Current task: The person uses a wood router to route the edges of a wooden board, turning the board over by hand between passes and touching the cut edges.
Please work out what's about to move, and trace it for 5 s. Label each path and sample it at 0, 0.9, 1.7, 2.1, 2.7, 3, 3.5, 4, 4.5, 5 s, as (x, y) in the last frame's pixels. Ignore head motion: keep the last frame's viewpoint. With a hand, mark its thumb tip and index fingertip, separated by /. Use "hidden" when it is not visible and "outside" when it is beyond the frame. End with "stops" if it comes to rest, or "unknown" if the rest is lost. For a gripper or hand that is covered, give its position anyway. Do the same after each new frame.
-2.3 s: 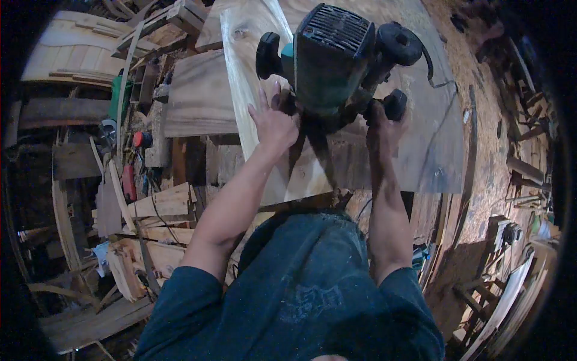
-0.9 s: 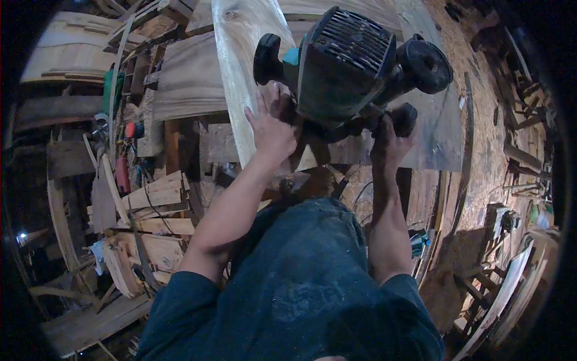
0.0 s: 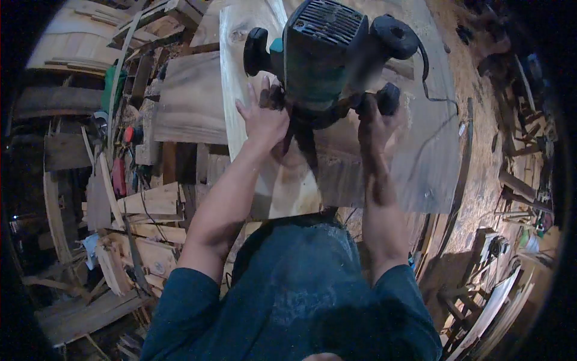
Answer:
green and black wood router: (323, 65) (306, 24) outside outside outside outside (319, 3) (323, 12) (335, 39) (346, 69)
narrow knotty wooden board with pale edge: (263, 104) (263, 104) (267, 76) (266, 58) stops
left hand: (288, 105)/(277, 84) (282, 83)/(266, 66) (279, 174)/(268, 138) (281, 105)/(270, 79) (303, 19)/(291, 17) (300, 21)/(289, 23) (293, 25)/(280, 28) (295, 37)/(281, 41) (298, 74)/(282, 73) (301, 107)/(297, 86)
right hand: (369, 92)/(376, 95) (349, 45)/(357, 34) outside outside outside (360, 3)/(364, 3) (357, 10)/(367, 10) (363, 26)/(371, 27) (376, 67)/(384, 68) (383, 110)/(392, 111)

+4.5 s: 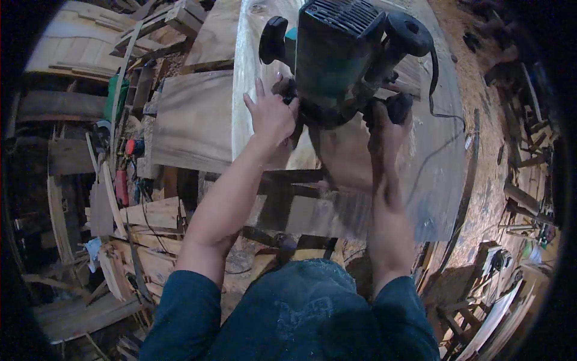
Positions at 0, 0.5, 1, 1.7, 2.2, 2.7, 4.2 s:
green and black wood router: (335, 63) (345, 100) (347, 125) (344, 159) (342, 167) (344, 160) (321, 39)
left hand: (295, 100)/(279, 98) (297, 138)/(293, 115) (296, 155)/(292, 130) (298, 157)/(291, 132) (299, 160)/(293, 136) (290, 161)/(290, 139) (297, 75)/(284, 62)
right hand: (379, 99)/(388, 99) (384, 150)/(393, 149) (382, 179)/(388, 182) (376, 199)/(382, 207) (374, 207)/(380, 209) (380, 194)/(385, 195) (369, 69)/(378, 55)

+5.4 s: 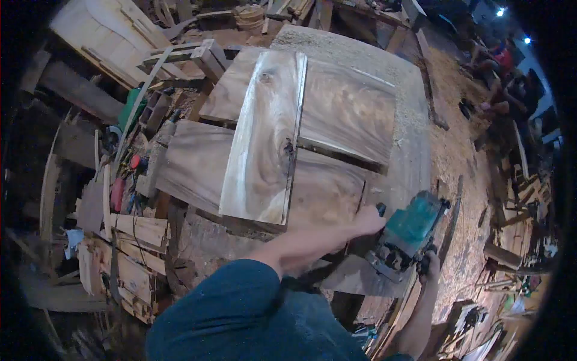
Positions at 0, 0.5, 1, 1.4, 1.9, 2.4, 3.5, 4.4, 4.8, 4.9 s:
narrow knotty wooden board with pale edge: (267, 134) (267, 134) (264, 138) (240, 137) (239, 176) (248, 180) (234, 163) (231, 217) (200, 225) (195, 221)
left hand: (381, 219)/(372, 216) (314, 205)/(301, 194) (248, 202)/(225, 194) (210, 203)/(193, 190) (187, 253)/(183, 243) (204, 248)/(202, 232) (291, 137)/(278, 125) (254, 255)/(260, 254) (220, 253)/(208, 241) (212, 249)/(199, 233)
right hand: (428, 251)/(425, 251) (425, 241)/(424, 243) (427, 239)/(421, 243) stops

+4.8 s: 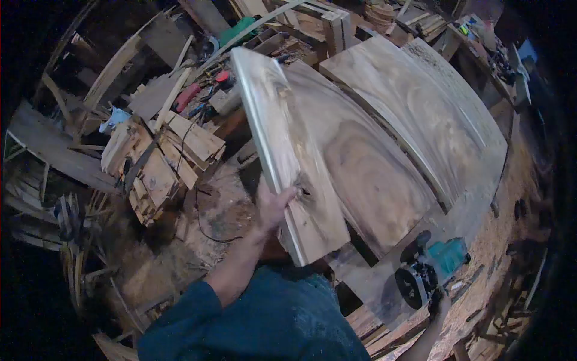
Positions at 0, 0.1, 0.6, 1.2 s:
narrow knotty wooden board with pale edge: (290, 152) (287, 145) (352, 138) (354, 142)
left hand: (294, 189)/(287, 172) (289, 181)/(283, 160) (356, 186)/(352, 148) (330, 176)/(319, 151)

